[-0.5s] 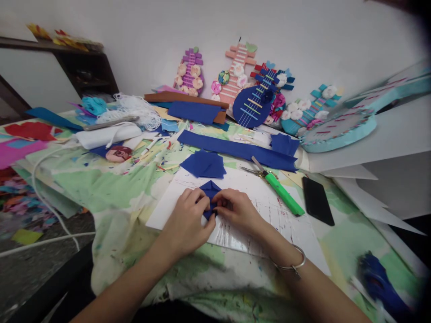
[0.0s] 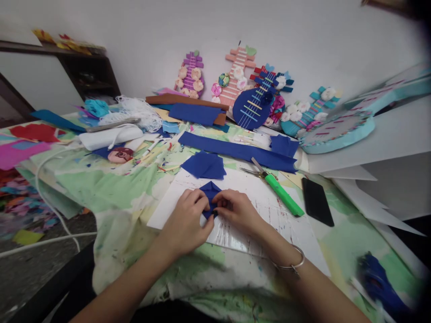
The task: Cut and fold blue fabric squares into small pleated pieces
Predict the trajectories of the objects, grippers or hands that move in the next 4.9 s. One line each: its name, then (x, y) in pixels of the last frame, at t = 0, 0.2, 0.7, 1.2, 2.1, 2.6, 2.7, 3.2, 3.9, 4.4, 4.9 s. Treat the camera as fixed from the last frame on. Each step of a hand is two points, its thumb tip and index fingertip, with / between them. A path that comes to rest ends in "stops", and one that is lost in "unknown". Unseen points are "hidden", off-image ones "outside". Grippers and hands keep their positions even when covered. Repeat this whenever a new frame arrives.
left hand: (209, 213)/(210, 213) (209, 214)/(210, 213) (210, 214)/(210, 213) (208, 213)/(211, 209) (204, 231)/(213, 226) (203, 233)/(209, 218) (201, 231)/(208, 217) (203, 204)/(208, 204) (202, 203)/(207, 203) (203, 203)/(208, 204) (205, 209)/(211, 199)
right hand: (219, 209)/(213, 205) (219, 211)/(212, 204) (232, 205)/(219, 196) (219, 209)/(219, 201) (230, 203)/(222, 202) (225, 218)/(209, 222) (224, 218)/(208, 222) (222, 220)/(207, 225) (223, 220)/(209, 225) (220, 221)/(205, 223) (221, 222)/(206, 227)

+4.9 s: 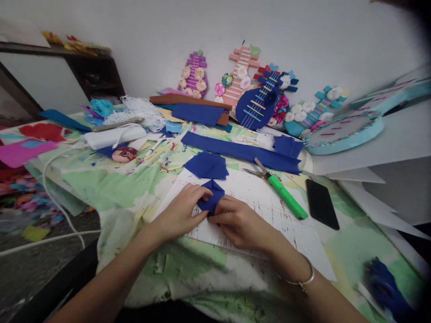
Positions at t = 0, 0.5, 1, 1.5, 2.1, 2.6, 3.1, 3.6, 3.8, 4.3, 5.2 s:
left hand: (207, 209)/(213, 200) (196, 200)/(208, 192) (206, 207)/(207, 210) (206, 208)/(212, 213) (207, 209)/(216, 200) (206, 211)/(217, 209) (208, 213)/(217, 219) (207, 208)/(216, 209) (204, 208)/(214, 208) (205, 207)/(215, 203) (205, 208)/(213, 215)
right hand: (223, 223)/(208, 228) (222, 223)/(207, 227) (227, 217)/(213, 221) (224, 210)/(221, 209) (228, 211)/(225, 211) (226, 210)/(223, 211) (226, 210)/(223, 212) (226, 209)/(222, 209) (226, 215)/(219, 218) (225, 222)/(212, 229) (225, 224)/(213, 230)

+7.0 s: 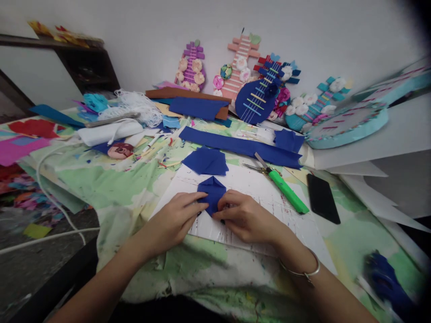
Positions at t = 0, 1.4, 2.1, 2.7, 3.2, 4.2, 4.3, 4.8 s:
small folded blue fabric square: (211, 195) (212, 195) (211, 195) (211, 195) (212, 195) (210, 195) (210, 193) (215, 181)
left hand: (195, 213)/(210, 208) (194, 218)/(211, 215) (193, 219)/(210, 218) (191, 219)/(210, 219) (198, 221)/(215, 219) (195, 224)/(215, 217) (196, 223)/(217, 215) (209, 197)/(218, 199)
right hand: (228, 221)/(213, 224) (226, 223)/(214, 228) (225, 205)/(222, 206) (224, 205)/(222, 206) (224, 204)/(221, 206) (232, 201)/(224, 198) (229, 202)/(220, 200) (229, 207)/(219, 191)

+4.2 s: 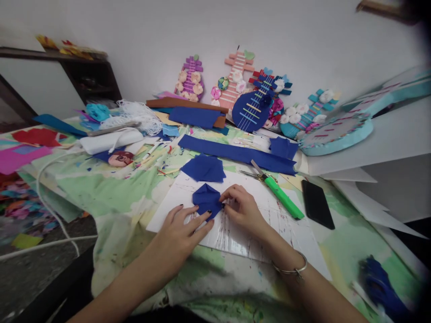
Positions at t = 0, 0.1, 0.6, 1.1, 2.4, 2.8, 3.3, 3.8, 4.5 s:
small folded blue fabric square: (207, 200) (207, 199) (212, 187) (225, 183) (228, 183) (222, 178) stops
left hand: (192, 230)/(212, 223) (193, 229)/(214, 220) (206, 203)/(215, 204) (219, 182)/(226, 171) (214, 179)/(217, 182) (210, 176)/(212, 180) (208, 178)/(210, 181) (212, 183)/(215, 186) (211, 180)/(212, 184)
right hand: (229, 207)/(221, 204) (226, 208)/(216, 206) (226, 212)/(215, 197) (236, 192)/(233, 189) (233, 187)/(230, 175) (234, 186)/(228, 174) (236, 184)/(230, 185) (235, 185)/(229, 186) (232, 187)/(226, 187)

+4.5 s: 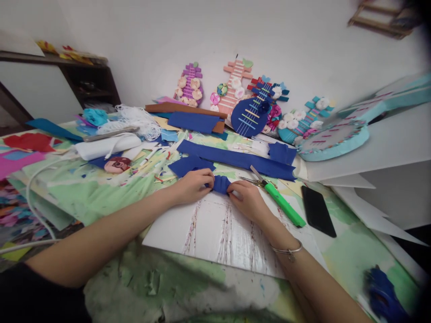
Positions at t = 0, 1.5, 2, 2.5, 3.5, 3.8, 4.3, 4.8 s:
right hand: (232, 194)/(226, 194) (232, 190)/(230, 192) (232, 189)/(231, 193) (232, 190)/(231, 190) (227, 196)/(225, 198) (231, 195)/(229, 200) (235, 195)/(232, 201) (244, 192)/(234, 177)

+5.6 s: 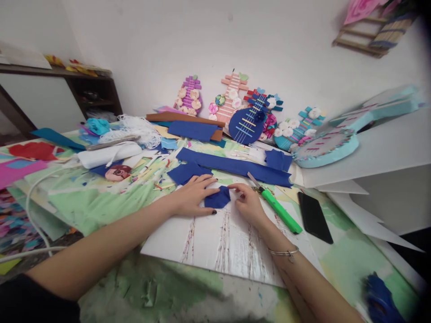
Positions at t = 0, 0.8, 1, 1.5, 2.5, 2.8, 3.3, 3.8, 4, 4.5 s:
left hand: (214, 211)/(222, 190) (211, 194)/(214, 195) (211, 192)/(216, 194) (210, 195)/(211, 198) (207, 193)/(208, 197) (207, 193)/(207, 196) (207, 194)/(207, 197) (207, 193)/(209, 197) (206, 195)/(209, 198) (205, 196)/(208, 199)
right hand: (239, 201)/(228, 189) (229, 202)/(223, 194) (231, 198)/(224, 195) (231, 200)/(225, 197) (228, 204)/(227, 199) (231, 197)/(228, 199) stops

